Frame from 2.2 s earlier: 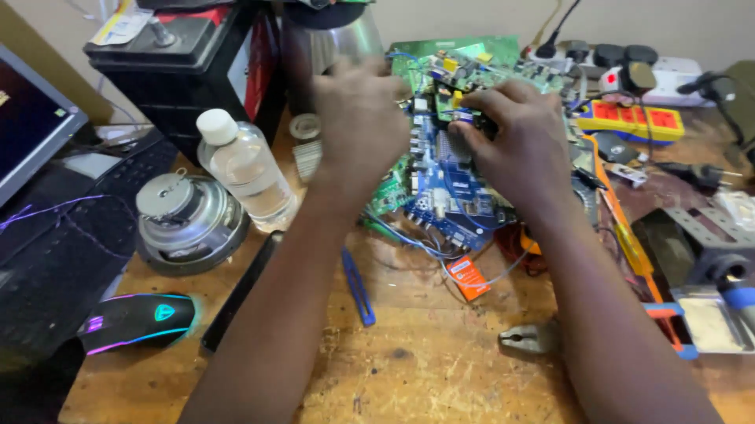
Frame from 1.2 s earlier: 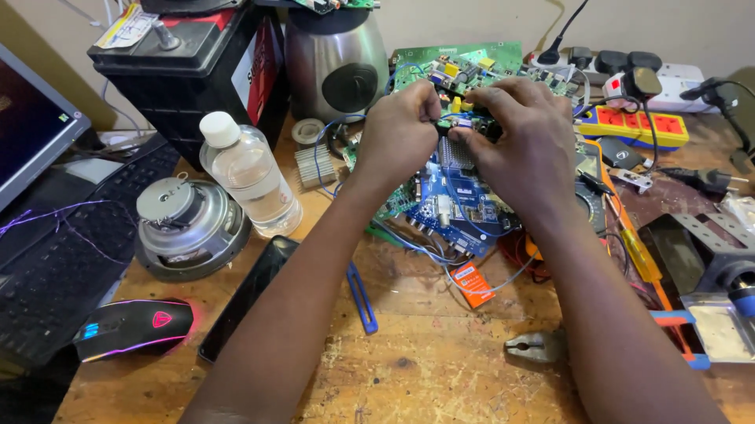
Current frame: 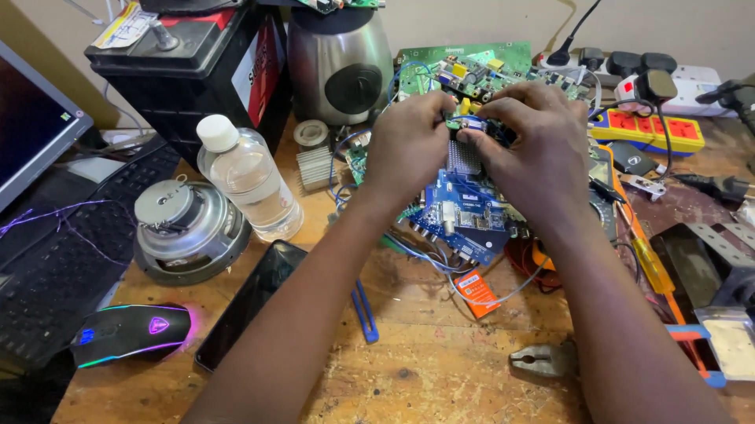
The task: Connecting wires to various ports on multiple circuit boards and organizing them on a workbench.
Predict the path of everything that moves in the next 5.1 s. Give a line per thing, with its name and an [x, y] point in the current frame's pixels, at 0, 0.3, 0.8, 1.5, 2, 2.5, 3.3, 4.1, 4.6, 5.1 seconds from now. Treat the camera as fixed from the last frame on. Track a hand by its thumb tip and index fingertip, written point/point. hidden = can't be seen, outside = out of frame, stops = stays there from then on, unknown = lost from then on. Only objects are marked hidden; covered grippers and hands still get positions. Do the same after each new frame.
blue wire: [340, 147] [338, 149] [423, 105] [462, 118] [409, 115] [419, 114] [408, 75] [440, 121] [448, 100] [469, 107]
green circuit board with yellow parts: [507, 82] [511, 87] [509, 92] [508, 92] [519, 95] [506, 99] [511, 106] [486, 114] [514, 140] [514, 140]
left hand: [436, 123]/[451, 108] [420, 133]/[432, 131] [386, 149]/[382, 157] [429, 131]/[427, 142] [375, 162]/[371, 171] [401, 125]/[413, 126] [415, 117]/[434, 82] [418, 135]/[438, 139] [379, 169]/[381, 188] [431, 132]/[437, 109]
right hand: [462, 135]/[478, 113] [460, 136]/[479, 113] [462, 134]/[480, 114] [458, 140]/[477, 111] [466, 131]/[484, 103] [465, 138]/[480, 122] [478, 148]/[482, 139] [456, 114]/[463, 89] [500, 73]/[510, 67] [497, 75]/[507, 70]

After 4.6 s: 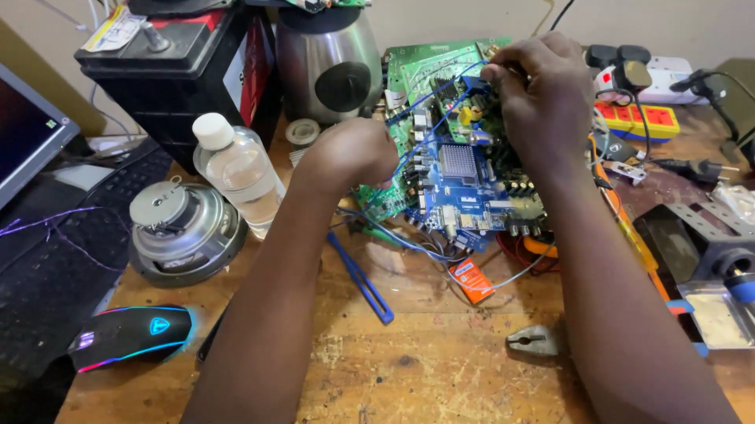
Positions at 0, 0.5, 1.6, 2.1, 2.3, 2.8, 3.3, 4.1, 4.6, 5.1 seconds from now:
blue wire: [439, 94] [459, 101] [420, 99] [429, 109] [431, 105] [493, 117] [499, 88] [403, 46] [453, 72] [427, 59]
left hand: [374, 164]/[376, 183] [424, 126]/[428, 104] [389, 97]/[389, 101] [401, 109]/[405, 115] [405, 105]/[408, 107] [400, 114]/[405, 123] [472, 114]/[462, 132] [407, 65]/[427, 58] unknown
right hand: [487, 67]/[496, 62] [485, 70]/[494, 65] [431, 137]/[417, 133] [436, 151]/[433, 133] [433, 164]/[431, 147] [539, 53]/[541, 52] [530, 76]/[514, 60] [469, 151]/[444, 127] [448, 151]/[432, 129] [532, 59]/[523, 46]

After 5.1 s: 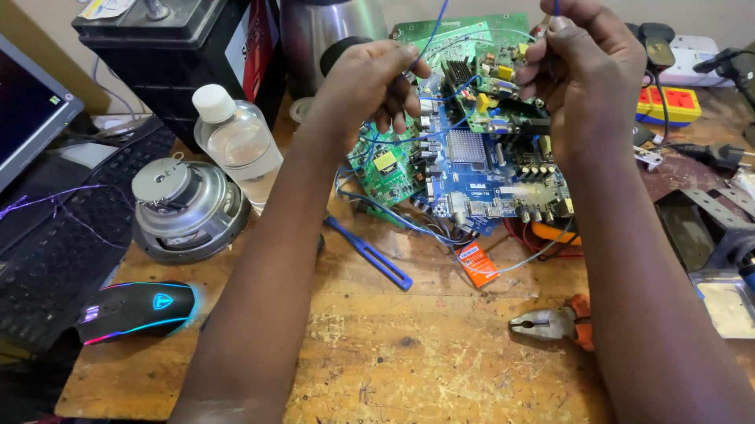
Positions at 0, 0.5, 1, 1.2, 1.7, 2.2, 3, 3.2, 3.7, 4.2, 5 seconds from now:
blue wire: [436, 26] [438, 100] [436, 94] [456, 85] [473, 72] [460, 62] [466, 39] [447, 28] [440, 43] [443, 31] [397, 150]
left hand: [407, 47]/[424, 75] [323, 16]/[347, 12] [372, 55]/[352, 10] [408, 87]/[418, 74] [424, 109]/[434, 108] [479, 83]/[479, 84] [421, 22]/[423, 42] [389, 39]/[386, 59] [381, 81]/[349, 89] [425, 108]/[420, 95] [433, 54]/[452, 62]
right hand: [549, 27]/[541, 12] [538, 35]/[530, 11] [480, 89]/[483, 82] [509, 63]/[505, 74] [517, 33]/[518, 35] [485, 53]/[497, 11] [458, 77]/[465, 86] [471, 76]/[475, 85] [474, 78]/[472, 84] [484, 66]/[486, 69] [472, 100]/[474, 83]

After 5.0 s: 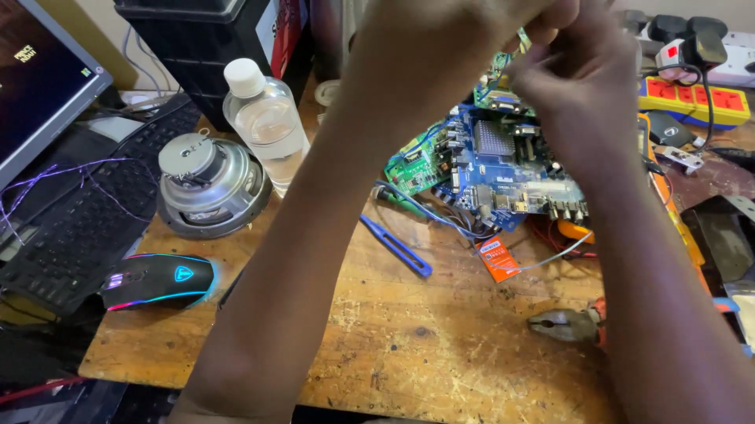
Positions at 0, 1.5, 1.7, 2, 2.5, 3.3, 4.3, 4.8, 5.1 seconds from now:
blue wire: [427, 135] [541, 94] [538, 128] [533, 14] [456, 150] [481, 110] [459, 152] [453, 144] [469, 127]
light grey wire: hidden [499, 166] [498, 171] [469, 197] [470, 199] [472, 198] [467, 171] [465, 157] [502, 141]
right hand: [510, 87]/[514, 68] [506, 83]/[501, 43] [510, 48]/[523, 76] [605, 0]/outside [498, 70]/[505, 84] [534, 36]/[509, 24] [489, 121]/[468, 101] [497, 94]/[487, 86] [495, 88]/[515, 60]

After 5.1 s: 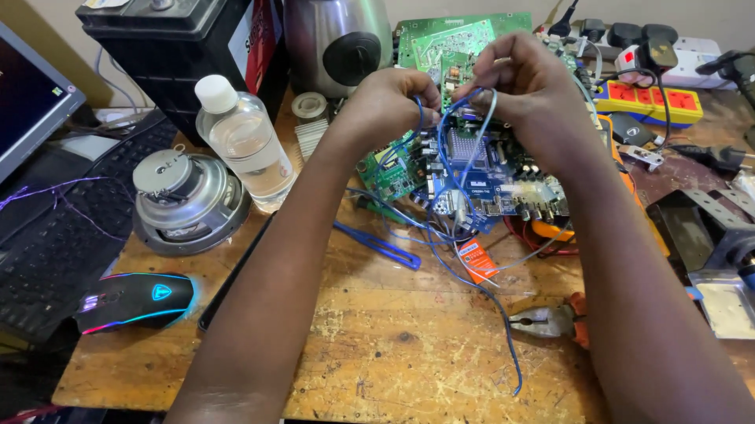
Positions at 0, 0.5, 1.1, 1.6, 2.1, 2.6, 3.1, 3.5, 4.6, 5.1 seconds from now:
blue wire: [444, 135] [483, 122] [406, 171] [443, 121] [463, 100] [483, 97] [522, 87] [502, 52] [514, 49] [498, 53]
light grey wire: [474, 147] [542, 151] [394, 200] [400, 202] [415, 196] [435, 183] [461, 172] [424, 146] [566, 179] [565, 180]
left hand: [437, 120]/[436, 114] [420, 116]/[434, 116] [430, 109]/[434, 112] [426, 123]/[455, 111] [436, 16]/[434, 21] [421, 24]/[418, 21] [459, 37]/[459, 74] [447, 62]/[442, 62] [377, 83]/[401, 66] [367, 79]/[396, 64]
right hand: [465, 98]/[481, 71] [542, 88]/[514, 74] [442, 141]/[441, 93] [487, 61]/[481, 39] [453, 102]/[459, 61] [541, 32]/[545, 29] [557, 25]/[561, 4] [579, 22]/[562, 9] [629, 32]/[630, 12] outside

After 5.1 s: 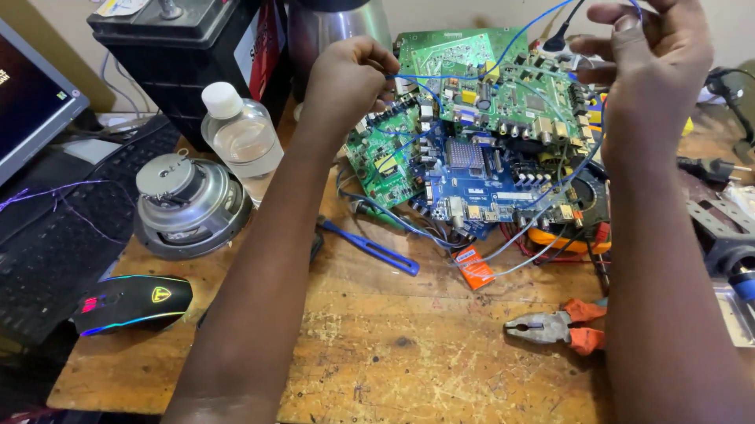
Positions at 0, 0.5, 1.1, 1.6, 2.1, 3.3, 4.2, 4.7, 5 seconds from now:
blue wire: [495, 65] [474, 47] [487, 59] [475, 73] [479, 36] [516, 24] [514, 90] [536, 58] [445, 96]
light grey wire: [560, 188] [542, 135] [598, 15] [633, 20] [541, 6] [367, 65] [513, 58] [514, 47] [474, 25]
left hand: [368, 88]/[397, 74] [398, 65]/[406, 51] [377, 69]/[394, 49] [388, 50]/[399, 31] [381, 76]/[400, 53] [372, 13]/[393, 1] [460, 32]/[489, 36] [484, 75]/[493, 77] [441, 11]/[445, 35]
right hand: [624, 15]/outside outside/[556, 20] outside [604, 17]/[588, 12] [561, 51]/[552, 21] outside/[591, 100] [531, 113]/[515, 123] [520, 83]/[516, 51] [542, 86]/[515, 65]

